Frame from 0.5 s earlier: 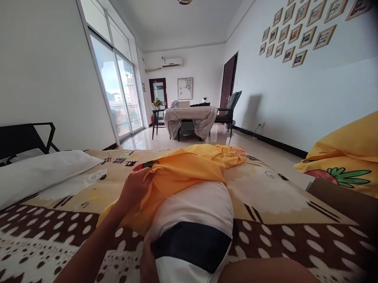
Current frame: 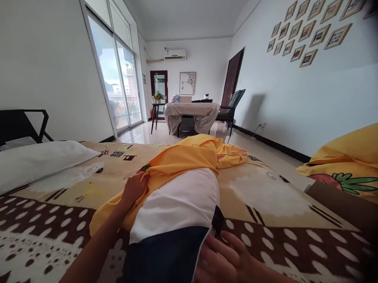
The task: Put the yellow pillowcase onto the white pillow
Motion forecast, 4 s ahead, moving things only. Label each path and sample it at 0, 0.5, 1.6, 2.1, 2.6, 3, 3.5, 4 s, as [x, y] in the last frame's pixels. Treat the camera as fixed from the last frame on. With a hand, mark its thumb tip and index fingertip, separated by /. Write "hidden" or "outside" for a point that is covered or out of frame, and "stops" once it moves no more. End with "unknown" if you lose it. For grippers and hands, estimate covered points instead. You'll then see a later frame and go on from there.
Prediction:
yellow pillowcase with carrot print: [174, 160] [176, 155] [173, 162] [177, 164] [165, 155] [156, 143] [150, 136] [151, 142]
white pillow with navy band: [177, 212] [154, 190] [169, 202] [179, 202] [159, 185] [156, 170] [152, 164] [155, 174]
left hand: [148, 174]/[148, 179] [156, 170]/[164, 165] [169, 185]/[158, 189] [166, 189]/[172, 192] [126, 171]/[125, 171] [125, 166]/[123, 168] [128, 166]/[127, 166] [140, 165]/[140, 169]
right hand: [196, 267]/[190, 266] [157, 208]/[162, 178] [171, 194]/[169, 197] [181, 190]/[181, 198] [145, 216]/[145, 198] [138, 186]/[140, 166] [141, 174]/[134, 164] [167, 168]/[171, 152]

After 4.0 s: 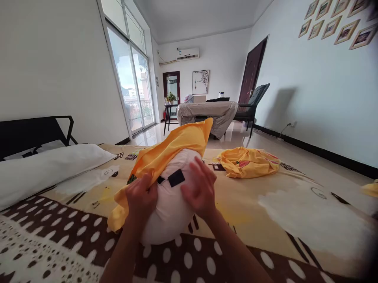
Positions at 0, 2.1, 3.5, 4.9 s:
yellow pillowcase with carrot print: [165, 151] [278, 183] [288, 168] [245, 159]
white pillow with navy band: [171, 193] [272, 234] [264, 219] [224, 189]
left hand: [153, 178]/[153, 183] [155, 200]/[157, 198] [160, 189]/[163, 196] [167, 187]/[171, 191]
right hand: [185, 185]/[190, 165] [196, 222]/[195, 223] [181, 202]/[175, 190] [183, 209]/[176, 204]

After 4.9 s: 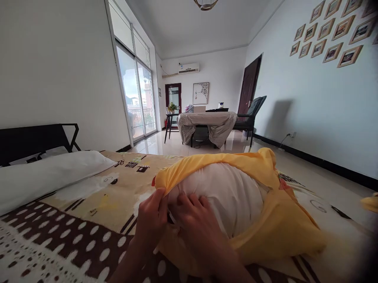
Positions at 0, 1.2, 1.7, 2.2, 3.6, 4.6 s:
yellow pillowcase with carrot print: [236, 169] [223, 183] [249, 184] [245, 190] [235, 177] [249, 194]
white pillow with navy band: [219, 198] [242, 237] [226, 229] [244, 239] [246, 221] [228, 241]
left hand: [164, 194]/[168, 198] [182, 251]/[187, 251] [158, 202]/[165, 200] [171, 214]/[185, 213] [234, 189]/[239, 197] [199, 230]/[194, 240]
right hand: [179, 217]/[172, 212] [254, 179]/[264, 160] [278, 195]/[273, 191] [216, 203]/[205, 202] [290, 198]/[286, 204] [261, 212]/[254, 220]

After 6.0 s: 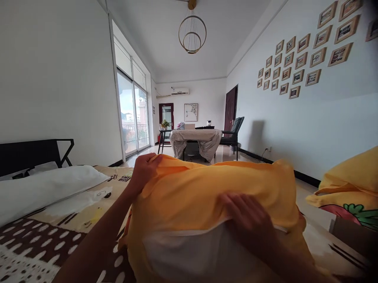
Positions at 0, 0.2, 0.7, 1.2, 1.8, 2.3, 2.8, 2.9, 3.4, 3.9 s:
yellow pillowcase with carrot print: [213, 200] [221, 203] [222, 199] [226, 206] [214, 200] [207, 202] [218, 207] [218, 204] [207, 235] [205, 242]
white pillow with navy band: [204, 248] [205, 255] [209, 251] [213, 236] [211, 231] [209, 237] [215, 236] [216, 231] [195, 203] [190, 207]
left hand: [162, 157]/[153, 168] [156, 155]/[147, 166] [170, 222]/[176, 202] [165, 199]/[171, 193] [161, 233]/[169, 236] [157, 228]/[160, 236] [158, 239]/[166, 234] [169, 248]/[174, 241] [182, 217]/[174, 232] [164, 226]/[153, 243]
right hand: [234, 209]/[221, 201] [195, 216]/[191, 218] [190, 217]/[187, 215] [190, 219]/[186, 220] [188, 208]/[178, 193] [260, 197]/[254, 196] unknown

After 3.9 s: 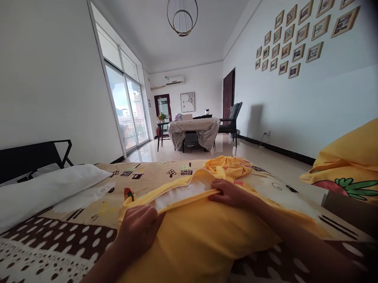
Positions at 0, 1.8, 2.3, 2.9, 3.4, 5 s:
yellow pillowcase with carrot print: [201, 224] [194, 182] [192, 175] [192, 190] [196, 192] [187, 195]
white pillow with navy band: [186, 194] [188, 156] [188, 199] [183, 228] [174, 231] [184, 198]
left hand: [160, 213]/[151, 228] [135, 170]/[130, 178] [161, 223]/[159, 222] [181, 268]/[181, 268] unknown
right hand: [210, 196]/[218, 196] [243, 175]/[250, 186] [221, 213]/[228, 217] [216, 202]/[208, 198] [208, 220]/[209, 230] [220, 186]/[217, 187]

